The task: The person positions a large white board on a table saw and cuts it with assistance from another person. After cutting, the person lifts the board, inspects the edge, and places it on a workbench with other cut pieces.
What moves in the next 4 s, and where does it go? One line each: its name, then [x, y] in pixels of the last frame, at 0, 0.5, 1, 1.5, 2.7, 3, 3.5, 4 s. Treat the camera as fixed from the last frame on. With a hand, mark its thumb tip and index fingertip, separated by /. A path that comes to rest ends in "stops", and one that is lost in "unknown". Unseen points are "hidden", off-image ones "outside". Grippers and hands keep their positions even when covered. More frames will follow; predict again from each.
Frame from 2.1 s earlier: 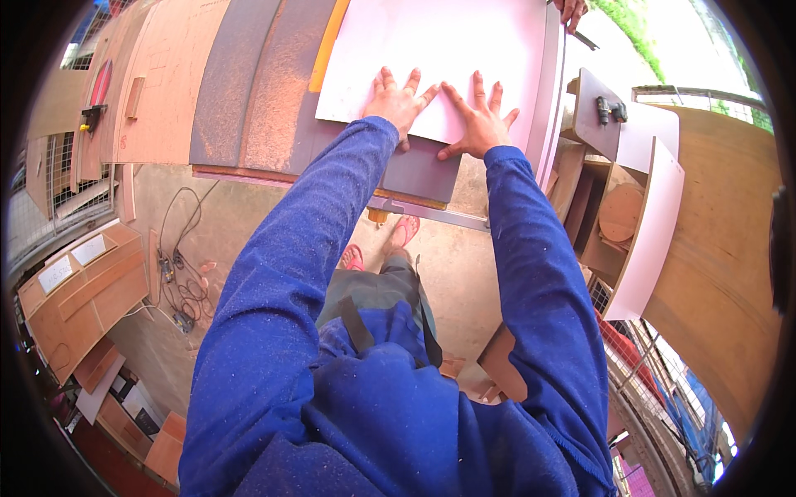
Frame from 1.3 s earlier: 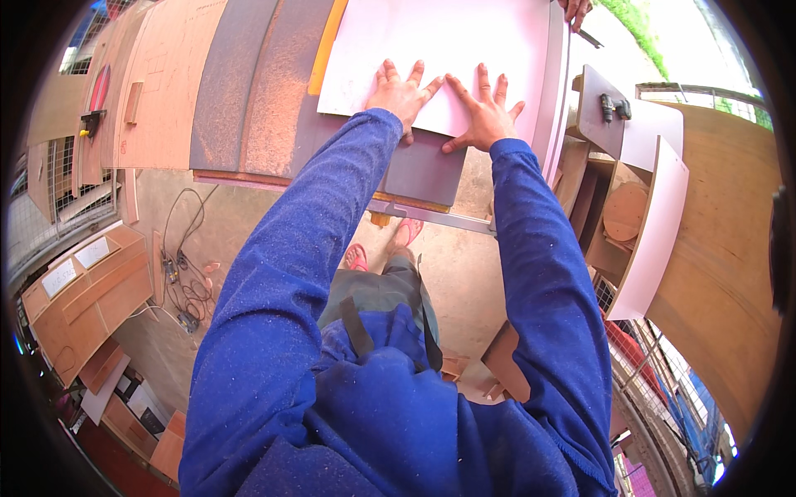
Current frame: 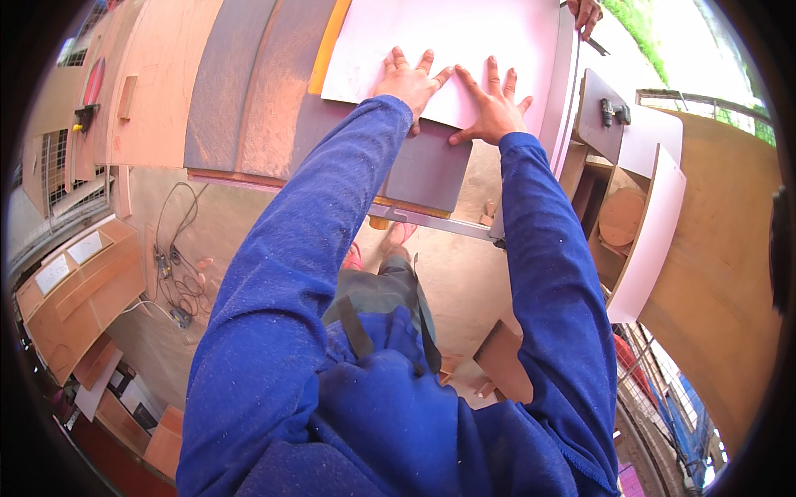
white laminated board with brown underside: [448, 47] [458, 31] [456, 30] [456, 34] [457, 30] stops
left hand: [403, 128]/[451, 68] [433, 89]/[462, 63] [431, 89]/[462, 61] [433, 91]/[460, 60] [428, 75]/[461, 47] [422, 74]/[459, 44] [419, 95]/[458, 36] [420, 92]/[458, 32]

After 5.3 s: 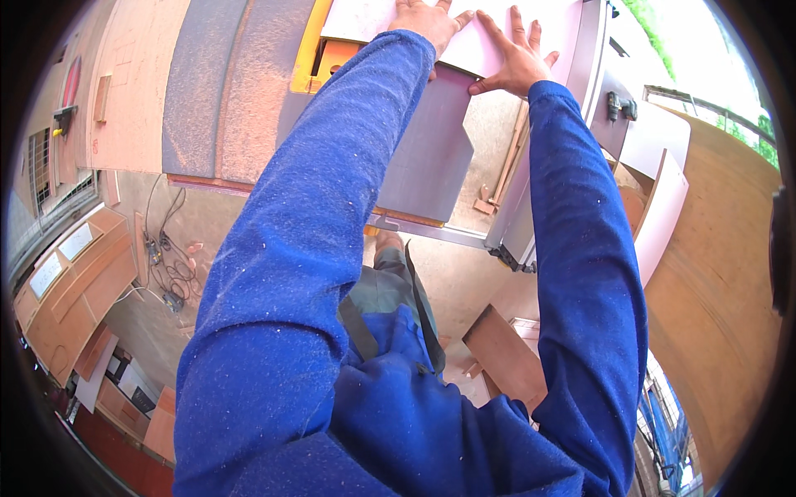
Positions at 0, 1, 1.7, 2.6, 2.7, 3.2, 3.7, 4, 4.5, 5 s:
white laminated board with brown underside: [460, 12] [465, 14] [465, 16] outside outside outside hidden hidden hidden hidden
right hand: [472, 87]/[483, 17] [479, 87]/[489, 6] [484, 61]/outside [495, 19]/outside [503, 15]/outside outside [428, 283]/[437, 265] [424, 351]/[435, 348] [393, 308]/[404, 298] [438, 329]/[443, 312]

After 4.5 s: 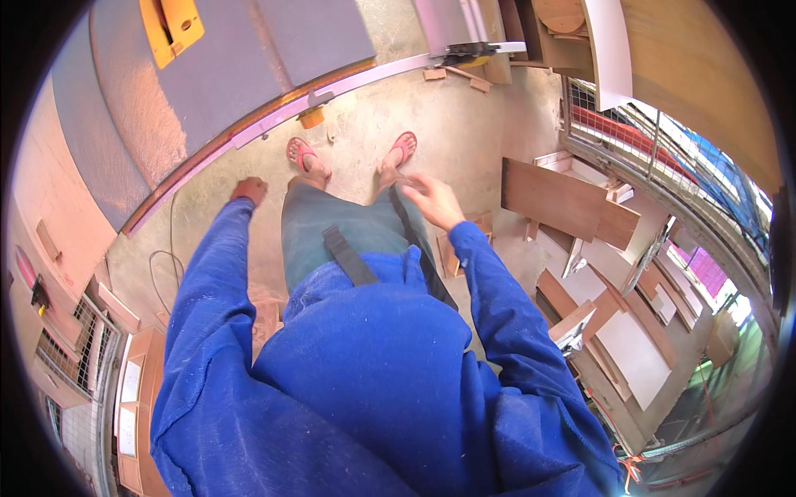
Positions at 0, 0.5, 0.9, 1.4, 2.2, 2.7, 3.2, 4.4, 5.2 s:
white laminated plywood door panel: [609, 47] [609, 47] [609, 47] [609, 47] [609, 47] [618, 35] [625, 40] [600, 239] [397, 417]
left hand: [263, 183]/[258, 185] [387, 159]/[378, 157] [459, 135]/[452, 122] [439, 157]/[418, 141] [436, 121]/[424, 131] [552, 53]/[538, 61] [573, 41]/[557, 49] [587, 336]/[577, 344] [459, 442]/[459, 446]
right hand: [398, 189]/[405, 176] [458, 183]/[451, 166] [627, 206]/[613, 184] [547, 248]/[547, 233] [553, 190]/[548, 197] [610, 56]/[606, 58] [615, 51]/[604, 60] [504, 146]/[488, 109] [361, 344]/[341, 340]

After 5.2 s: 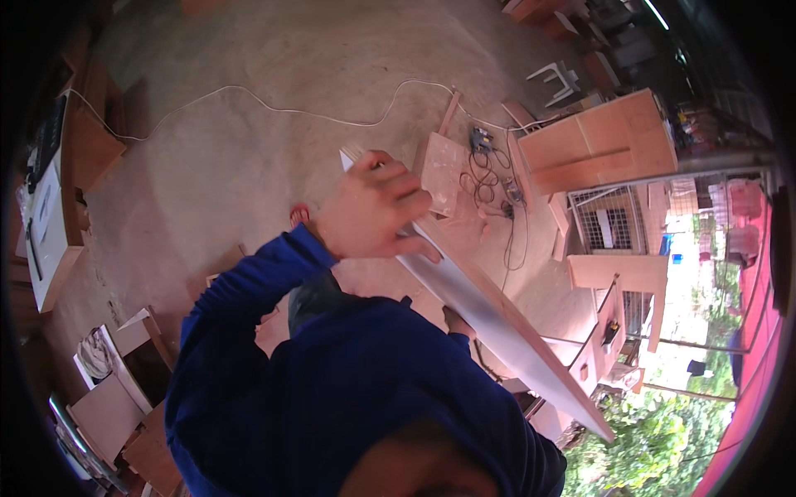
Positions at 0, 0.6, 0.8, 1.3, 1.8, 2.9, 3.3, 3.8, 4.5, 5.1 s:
white laminated plywood door panel: [485, 304] [435, 119] [445, 89] outside outside outside [556, 19] [578, 16] [596, 29] [605, 33]
left hand: [431, 263]/[421, 223] outside outside outside outside outside outside outside [598, 15]/[595, 13] [607, 21]/[605, 19]
right hand: [443, 305]/[456, 303] [441, 147]/[432, 141] [446, 112]/[439, 104] [494, 26]/[480, 21] outside outside [543, 20]/[544, 25] unknown

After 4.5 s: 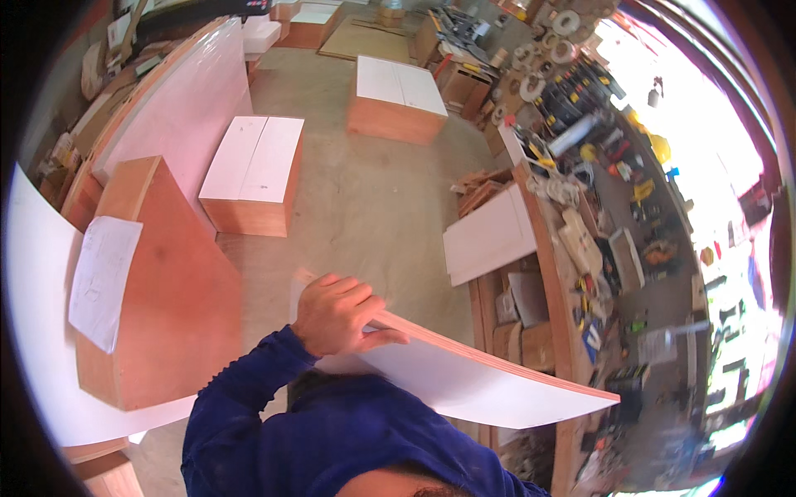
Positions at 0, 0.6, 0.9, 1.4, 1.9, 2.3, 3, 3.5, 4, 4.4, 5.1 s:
white laminated plywood door panel: [454, 376] [405, 88] [404, 55] [378, 19] outside outside outside outside outside outside outside
left hand: [404, 341]/[367, 314] [383, 84]/[365, 77] [384, 54]/[371, 50] [361, 21]/[350, 20] outside outside outside outside outside outside outside

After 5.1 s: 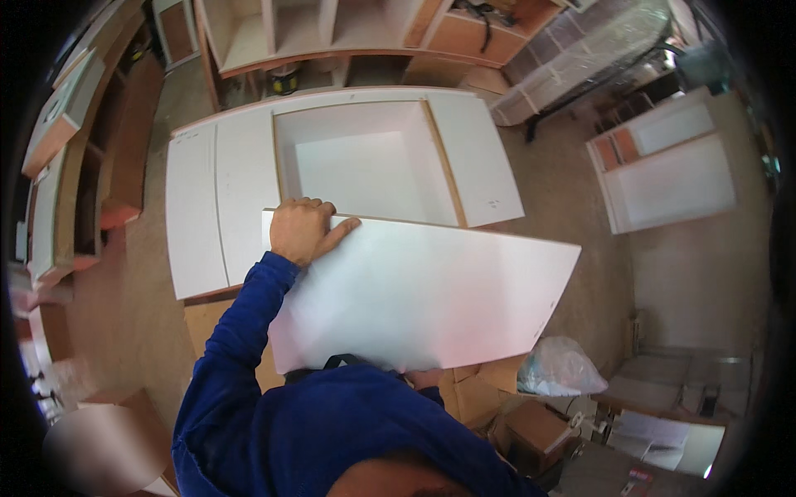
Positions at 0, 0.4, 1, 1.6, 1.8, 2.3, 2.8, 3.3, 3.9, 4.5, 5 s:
white laminated plywood door panel: [417, 296] [371, 255] [346, 207] [332, 181] [329, 182] [330, 183] [328, 189] stops
left hand: [353, 224]/[324, 223] [277, 233]/[262, 258] [286, 271]/[286, 293] [294, 245]/[296, 261] [293, 241]/[297, 255] [304, 250]/[298, 254] [312, 277]/[311, 283] [312, 274]/[318, 280] [313, 274]/[318, 280] [310, 278]/[315, 284] [309, 285]/[314, 288]
right hand: [405, 355]/[413, 345] [422, 291]/[430, 275] [407, 198]/[401, 207] [389, 179]/[390, 196] [387, 176]/[388, 194] [383, 172]/[384, 184] [381, 171]/[388, 183] [380, 175]/[389, 186] stops

